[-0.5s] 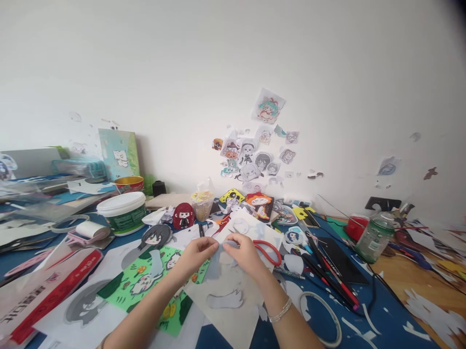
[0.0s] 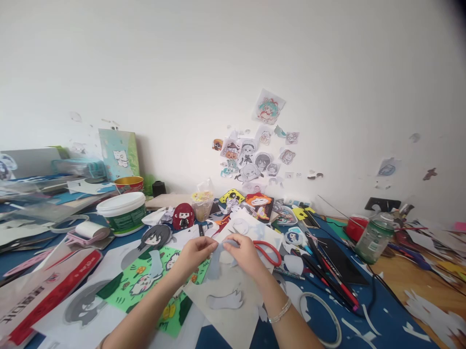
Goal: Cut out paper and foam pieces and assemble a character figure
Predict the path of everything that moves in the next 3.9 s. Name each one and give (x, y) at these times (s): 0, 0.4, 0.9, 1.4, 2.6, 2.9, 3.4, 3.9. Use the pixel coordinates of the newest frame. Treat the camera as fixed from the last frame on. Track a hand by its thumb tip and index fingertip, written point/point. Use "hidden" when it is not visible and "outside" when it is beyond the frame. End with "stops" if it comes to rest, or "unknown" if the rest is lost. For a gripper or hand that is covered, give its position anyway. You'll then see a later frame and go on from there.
light blue foam hair piece with bangs: (222, 249) (222, 248) (223, 247) (224, 248) (225, 237) (226, 232) (226, 231) (228, 236)
light blue foam hair strand: (157, 263) (157, 263) (157, 263) (155, 265) (222, 258) (223, 256) (242, 243) (239, 248)
left hand: (219, 243)/(216, 250) (218, 243)/(216, 250) (219, 244)/(215, 251) (154, 252)/(151, 254) (225, 238)/(223, 243) (225, 236)/(223, 241) (224, 233)/(223, 243) (227, 238)/(226, 246)
right hand: (225, 244)/(223, 243) (225, 245)/(221, 245) (224, 245)/(221, 245) (227, 244)/(224, 244) (230, 241)/(232, 234) (228, 244)/(228, 236) (245, 229)/(246, 229) (240, 234)/(241, 234)

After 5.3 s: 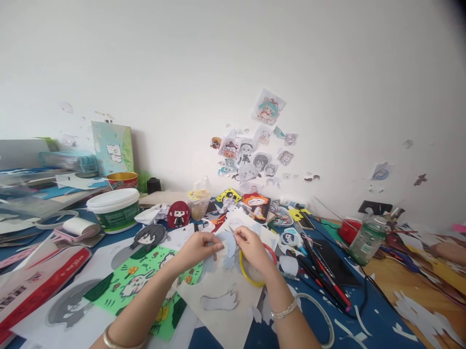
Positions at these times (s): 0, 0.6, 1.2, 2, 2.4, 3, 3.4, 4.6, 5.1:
light blue foam hair piece with bangs: (226, 240) (226, 241) (225, 238) (222, 234) (224, 234) (224, 232) (224, 232) (219, 229) (220, 230)
light blue foam hair strand: (231, 257) (230, 258) (231, 255) (232, 254) (233, 254) (233, 250) (233, 250) (231, 244) (231, 246)
left hand: (225, 243)/(223, 254) (225, 243)/(222, 254) (224, 243)/(226, 247) (223, 240)/(225, 228) (223, 237)/(226, 228) (219, 232)/(218, 240) (220, 233)/(218, 243) (214, 224)/(213, 231) (216, 226)/(214, 232)
right hand: (236, 236)/(235, 241) (235, 237)/(232, 238) (231, 240)/(229, 230) (233, 234)/(228, 229) (232, 237)/(229, 228) stops

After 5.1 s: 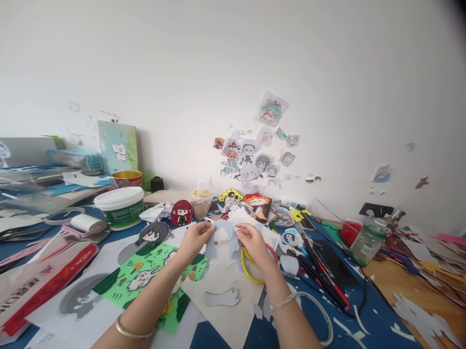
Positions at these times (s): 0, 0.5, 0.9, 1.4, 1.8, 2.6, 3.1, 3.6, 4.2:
light blue foam hair piece with bangs: (223, 229) (225, 231) (227, 232) (227, 232) (226, 231) (227, 231) (225, 237) (188, 242) (161, 267)
light blue foam hair strand: (234, 244) (237, 249) (238, 249) (238, 249) (238, 249) (238, 249) (237, 254) (197, 270) (166, 290)
left hand: (219, 225)/(217, 230) (218, 223)/(219, 233) (222, 229)/(218, 236) (222, 228)/(216, 236) (220, 227)/(216, 234) (222, 229)/(218, 232) (223, 233)/(220, 237) (194, 238)/(189, 245) (169, 261)/(167, 257)
right hand: (237, 231)/(235, 228) (236, 233)/(235, 228) (237, 231)/(236, 229) (237, 231)/(237, 229) (236, 231)/(237, 230) (237, 229)/(236, 229) (231, 236)/(230, 232) (247, 223)/(244, 226) (249, 223)/(247, 224)

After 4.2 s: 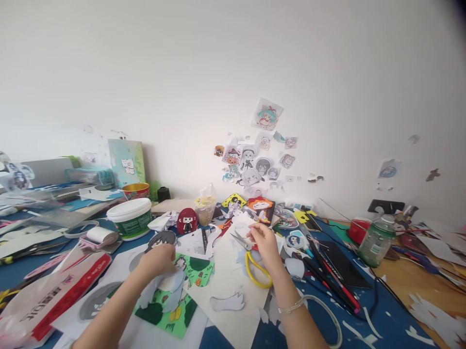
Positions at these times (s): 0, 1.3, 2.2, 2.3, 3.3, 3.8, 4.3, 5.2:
light blue foam hair piece with bangs: (169, 272) (171, 274) (171, 274) (171, 274) (169, 277) (169, 276) (202, 255) (219, 251)
light blue foam hair strand: (175, 295) (175, 296) (175, 296) (175, 296) (175, 295) (175, 298) (213, 277) (231, 274)
white paper head cutout: (294, 267) (294, 267) (253, 258) (247, 253) (236, 248) (236, 248) (230, 248) (226, 254)
left hand: (177, 267)/(174, 263) (228, 267)/(226, 270) (256, 252)/(263, 266) (255, 253)/(260, 262) (164, 277)/(163, 274) (166, 276)/(164, 273) (198, 257)/(195, 258) (218, 250)/(215, 253)
right hand: (251, 227)/(249, 228) (326, 289)/(308, 273) (268, 261)/(258, 252) (259, 266)/(249, 256) (240, 243)/(240, 246) (240, 244)/(240, 246) (234, 244)/(234, 246) (233, 247)/(232, 252)

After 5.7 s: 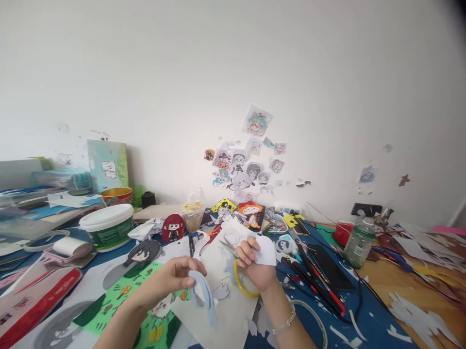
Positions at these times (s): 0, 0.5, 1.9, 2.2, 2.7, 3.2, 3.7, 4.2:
light blue foam hair piece with bangs: (200, 281) (208, 271) (208, 268) (208, 266) (209, 263) (209, 260) stops
light blue foam hair strand: (212, 312) (224, 292) (220, 290) (220, 288) stops
white paper head cutout: (264, 251) (223, 260) (212, 273) (212, 271) (210, 273) (209, 270) stops
left hand: (199, 277)/(197, 277) (208, 268)/(203, 271) (209, 265)/(203, 268) (208, 265)/(202, 265) (207, 263)/(203, 263) (208, 260)/(202, 267) (207, 257)/(205, 263) (209, 257)/(206, 261)
right hand: (258, 239)/(259, 252) (227, 248)/(225, 252) (219, 259)/(219, 265) (219, 258)/(218, 265) (218, 263)/(219, 259) stops

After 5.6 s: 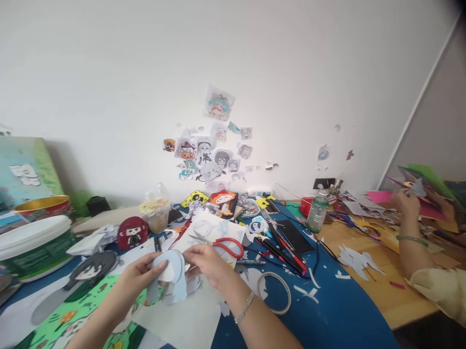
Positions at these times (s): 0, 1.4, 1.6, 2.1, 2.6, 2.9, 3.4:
light blue foam hair piece with bangs: (169, 260) (112, 300) (109, 300) (99, 299) stops
light blue foam hair strand: (179, 288) (116, 322) (113, 322) (106, 322) (106, 322) hidden hidden
white paper head cutout: (171, 269) (219, 223) (219, 223) (218, 224) (210, 232) (193, 249) (193, 248)
white paper hair strand template: (192, 284) (192, 284) (192, 284) (190, 278) (198, 220) (181, 233) hidden
left hand: (169, 261)/(169, 258) (112, 284)/(97, 284) (164, 283)/(164, 277) (171, 285)/(176, 283) (187, 229)/(187, 227) (174, 230)/(172, 238) (179, 228)/(177, 230)
right hand: (178, 254)/(177, 260) (230, 220)/(228, 223) (230, 220)/(228, 224) (229, 221)/(228, 223) (223, 226)/(219, 229) (206, 240)/(200, 243) (207, 238)/(202, 241)

